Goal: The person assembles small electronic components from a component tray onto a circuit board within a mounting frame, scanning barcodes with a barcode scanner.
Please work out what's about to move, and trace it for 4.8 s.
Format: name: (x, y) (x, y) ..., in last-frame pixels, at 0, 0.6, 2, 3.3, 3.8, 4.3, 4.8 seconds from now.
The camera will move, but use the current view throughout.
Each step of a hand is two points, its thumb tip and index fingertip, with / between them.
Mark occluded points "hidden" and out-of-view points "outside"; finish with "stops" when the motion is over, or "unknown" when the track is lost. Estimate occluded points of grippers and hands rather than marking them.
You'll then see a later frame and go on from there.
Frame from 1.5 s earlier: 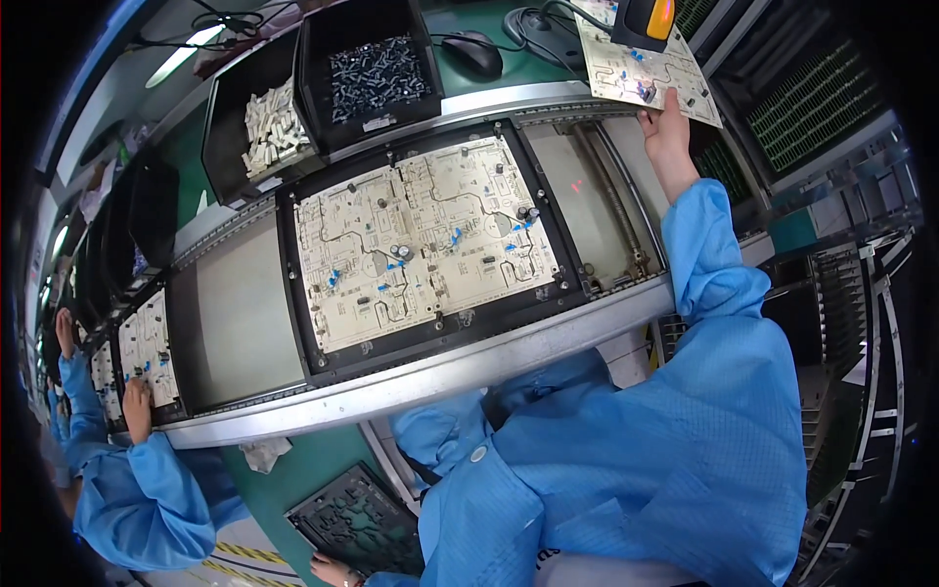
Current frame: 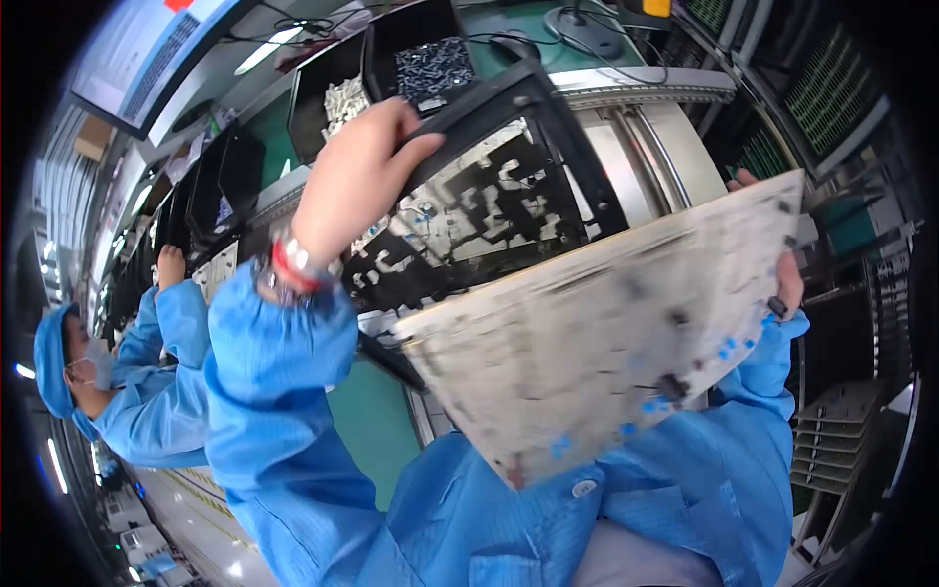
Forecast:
white circuit board: (609, 326) (520, 255) (697, 203) (667, 188) (658, 185) (656, 186) (651, 190)
black mounting frame: (477, 235) (492, 254) (677, 200) (657, 193) stops
left hand: (434, 142)/(405, 139) (460, 114)/(439, 111) (598, 183)/(580, 165) (629, 244)/(653, 198) (641, 234)/(646, 209) (631, 223)/(644, 205) (594, 113)/(606, 99)
right hand: (787, 242)/(753, 194) (599, 166)/(579, 167) (756, 131)/(739, 140) (751, 158)/(736, 134) (718, 208)/(707, 192) (783, 214)/(768, 189) (779, 173)/(770, 163)

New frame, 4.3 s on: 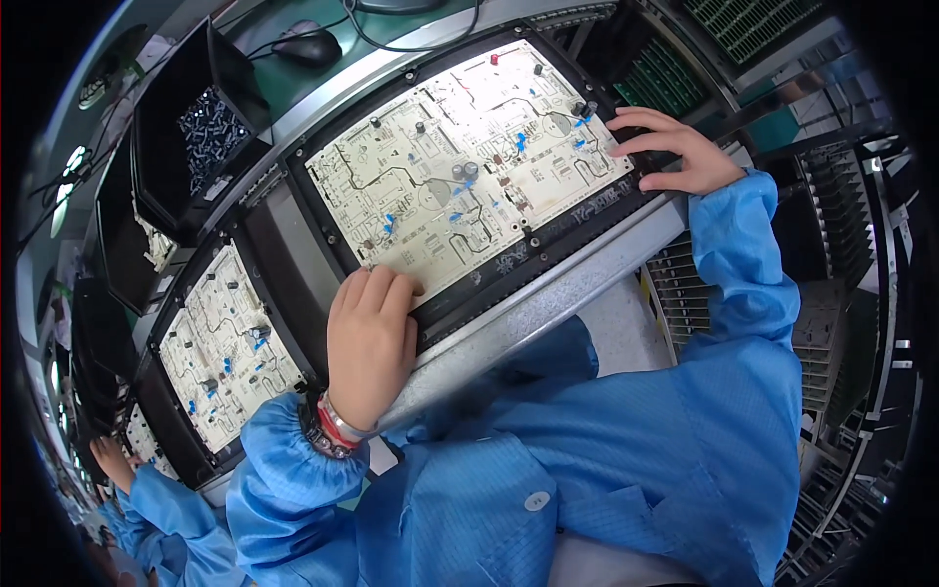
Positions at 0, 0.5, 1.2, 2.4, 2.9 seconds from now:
left hand: (400, 326)/(409, 295) (315, 181)/(324, 149) (317, 201)/(329, 166) (138, 222)/(138, 212) (177, 224)/(182, 216)
right hand: (648, 183)/(619, 154) (636, 133)/(619, 119) (411, 83)/(422, 78) (216, 143)/(202, 131) (226, 126)/(227, 117)

